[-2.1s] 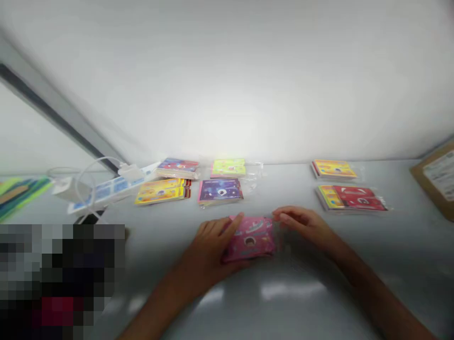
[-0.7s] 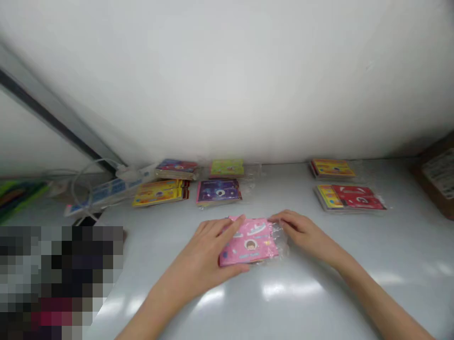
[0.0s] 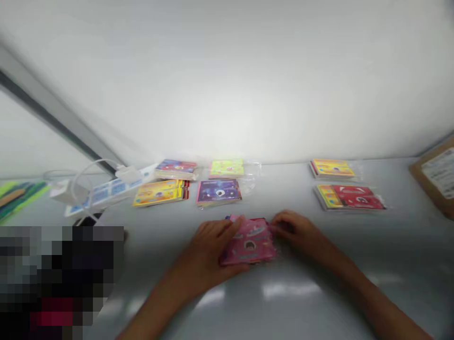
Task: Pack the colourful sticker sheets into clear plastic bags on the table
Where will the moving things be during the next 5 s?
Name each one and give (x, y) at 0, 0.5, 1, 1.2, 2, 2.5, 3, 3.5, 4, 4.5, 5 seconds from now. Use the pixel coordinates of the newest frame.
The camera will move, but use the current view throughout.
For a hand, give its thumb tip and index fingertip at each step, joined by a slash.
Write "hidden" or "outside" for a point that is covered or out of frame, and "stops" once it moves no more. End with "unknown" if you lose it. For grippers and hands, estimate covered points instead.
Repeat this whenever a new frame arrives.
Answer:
pink sticker sheet: hidden hidden hidden hidden hidden (268, 235) (291, 196) (298, 234) (284, 239) (258, 240) (249, 242)
right hand: (273, 227)/(272, 231) (274, 225)/(274, 231) (273, 224)/(276, 232) (273, 225)/(275, 232) (273, 222)/(277, 229) (278, 219)/(282, 225) (317, 191)/(317, 196) (298, 202)/(300, 208) (289, 207)/(289, 208) (273, 221)/(278, 222) (272, 228)/(269, 230)

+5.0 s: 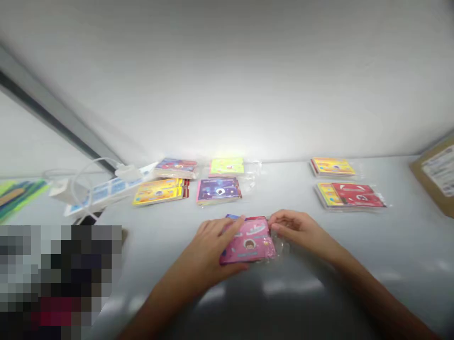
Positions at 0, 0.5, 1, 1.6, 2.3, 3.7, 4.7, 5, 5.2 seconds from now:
clear plastic bag of sticker sheets: (250, 240) (245, 231) (246, 233) (246, 234) (245, 236) (250, 239) (253, 242) (252, 239) (250, 239)
pink sticker sheet: (249, 240) (243, 231) (243, 233) (243, 234) (243, 236) (248, 239) (252, 242) (250, 239) (248, 239)
blue and red sticker sheet: hidden hidden hidden hidden hidden hidden hidden (283, 204) (293, 199)
left hand: (245, 267)/(247, 219) (244, 253)/(238, 211) (243, 256)/(241, 215) (244, 258)/(242, 218) (243, 258)/(240, 220) (247, 264)/(247, 223) (252, 269)/(252, 223) (250, 266)/(250, 220) (249, 266)/(247, 222)
right hand: (272, 226)/(270, 229) (277, 217)/(274, 216) (275, 220)/(271, 220) (274, 221)/(269, 219) (274, 222)/(268, 223) (271, 221)/(264, 219) unknown

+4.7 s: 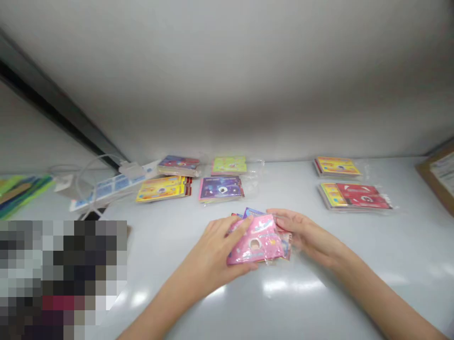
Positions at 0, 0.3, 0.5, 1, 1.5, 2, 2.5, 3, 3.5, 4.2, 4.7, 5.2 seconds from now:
clear plastic bag of sticker sheets: (256, 240) (255, 237) (252, 237) (252, 238) (250, 238) (248, 239) (246, 239) (244, 240) (244, 240) (240, 242) (251, 239) (246, 239)
pink sticker sheet: (255, 240) (253, 237) (251, 237) (251, 238) (249, 238) (248, 239) (246, 239) (244, 240) (244, 240) (240, 242) (251, 239) (246, 239)
blue and red sticker sheet: hidden (286, 203) (296, 198) (313, 276) (303, 248) (296, 243) (291, 246) (286, 246) (287, 242) (279, 250) (313, 235) (296, 234)

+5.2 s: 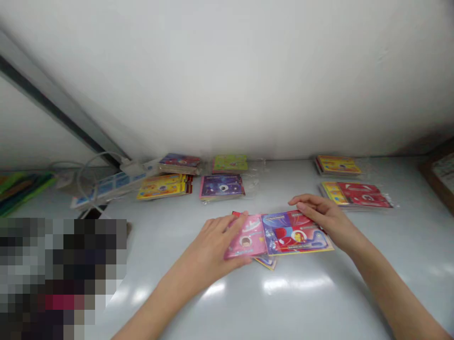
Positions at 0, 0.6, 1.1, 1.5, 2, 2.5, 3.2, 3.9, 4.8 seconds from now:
pink sticker sheet: (246, 237) (236, 240) hidden hidden hidden hidden hidden hidden hidden
blue and red sticker sheet: (297, 232) (271, 234) (248, 240) (241, 231) (243, 232) stops
blue and red sticker sheet: (265, 260) (265, 260) (265, 260) (265, 260) (265, 260) (269, 253) (274, 239) (282, 230) (313, 202)
left hand: (249, 261)/(249, 216) (249, 258)/(249, 213) (252, 261)/(251, 217) (248, 250)/(244, 207) (249, 252)/(247, 210) (249, 252)/(248, 209) (247, 254)/(246, 210) (248, 256)/(247, 211) (247, 257)/(247, 216)
right hand: (295, 206)/(290, 207) (290, 208)/(284, 201) (283, 240)/(264, 227) (292, 205)/(285, 204) (280, 229)/(269, 219) (273, 236)/(262, 217) (275, 230)/(270, 220) (286, 213)/(286, 217) (325, 185)/(322, 189)

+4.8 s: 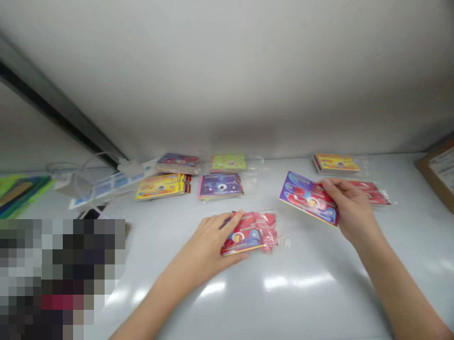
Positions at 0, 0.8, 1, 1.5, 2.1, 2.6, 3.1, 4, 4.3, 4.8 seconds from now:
clear plastic bag of sticker sheets: (244, 233) (241, 234) (242, 234) (243, 234) (244, 235) (242, 236) (252, 235) (236, 223) (232, 219) (239, 226)
blue and red sticker sheet: (310, 199) (287, 221) (287, 222) (295, 231) (289, 229) (286, 228) (254, 235) (234, 224) (229, 221) (236, 228)
red sticker sheet: hidden hidden hidden hidden hidden hidden hidden (262, 229) (276, 205) (293, 217)
left hand: (246, 255)/(246, 214) (244, 255)/(244, 215) (245, 257)/(244, 216) (244, 256)/(245, 215) (244, 261)/(250, 216) (244, 261)/(248, 214) (244, 261)/(247, 213) (240, 240)/(233, 199) (237, 236)/(229, 195) (239, 243)/(238, 201)
right hand: (322, 183)/(319, 186) (291, 200)/(290, 205) (290, 200)/(291, 206) (288, 209)/(295, 219) (285, 206)/(289, 217) (288, 199)/(287, 202) (277, 212)/(274, 221) (274, 228)/(275, 221) (298, 195)/(301, 199) (302, 193)/(306, 197)

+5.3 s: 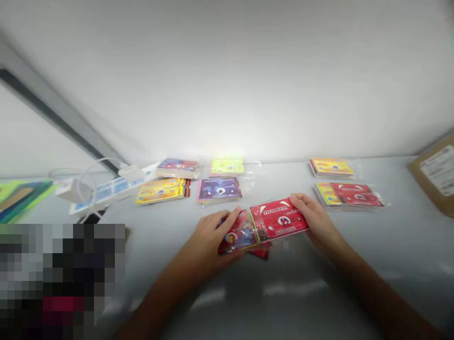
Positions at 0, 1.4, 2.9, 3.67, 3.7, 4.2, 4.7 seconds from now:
clear plastic bag of sticker sheets: (239, 231) (234, 217) (238, 220) (242, 226) (242, 226) (243, 229) (242, 230)
red sticker sheet: (279, 219) (231, 218) (235, 221) (240, 227) (240, 227) (241, 230) (241, 231)
red sticker sheet: (260, 250) (251, 235) (299, 187) (291, 210) (291, 210) (286, 214) (284, 215)
left hand: (240, 251)/(242, 210) (233, 234)/(226, 198) (237, 238)/(232, 199) (239, 245)/(238, 206) (239, 246)/(239, 207) (241, 248)/(242, 208) (241, 250)/(241, 211)
right hand: (288, 198)/(291, 202) (266, 239)/(262, 220) (328, 184)/(329, 185) (311, 189)/(311, 190) (309, 189)/(310, 191) (301, 192)/(302, 194) (300, 193)/(300, 195)

